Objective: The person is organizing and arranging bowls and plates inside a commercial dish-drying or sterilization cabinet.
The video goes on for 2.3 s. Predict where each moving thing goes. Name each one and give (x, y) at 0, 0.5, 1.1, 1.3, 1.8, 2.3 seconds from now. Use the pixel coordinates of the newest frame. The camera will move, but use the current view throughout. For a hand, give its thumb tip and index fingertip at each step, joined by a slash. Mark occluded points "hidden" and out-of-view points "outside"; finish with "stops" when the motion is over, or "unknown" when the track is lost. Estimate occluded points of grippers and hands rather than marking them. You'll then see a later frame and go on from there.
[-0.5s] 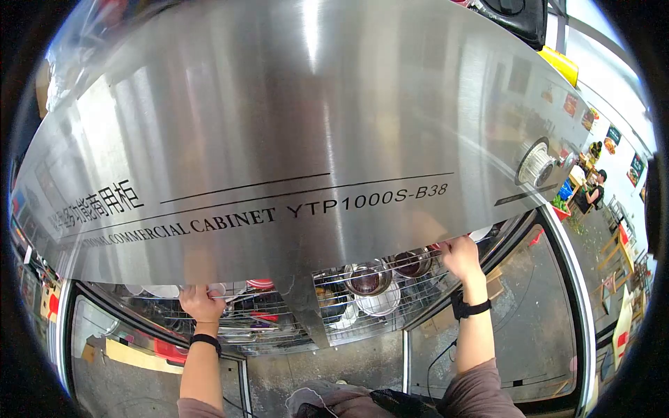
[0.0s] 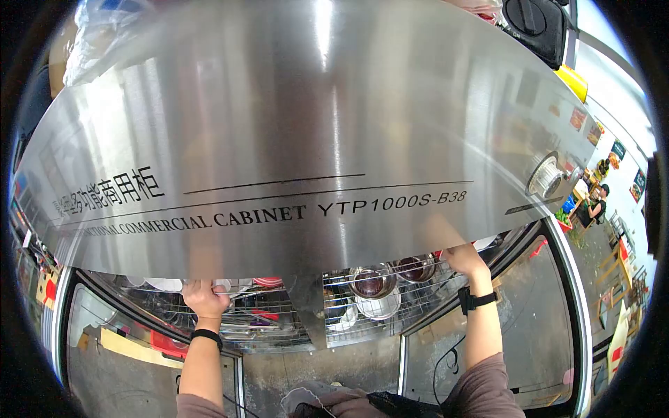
red and white bowl: (439, 254) (436, 252) hidden hidden hidden (399, 252)
right hand: (443, 249)/(440, 237) (449, 248)/(449, 243) (347, 238)/(347, 230) (346, 233)/(347, 225) (385, 256)/(386, 245) (396, 255)/(398, 245)

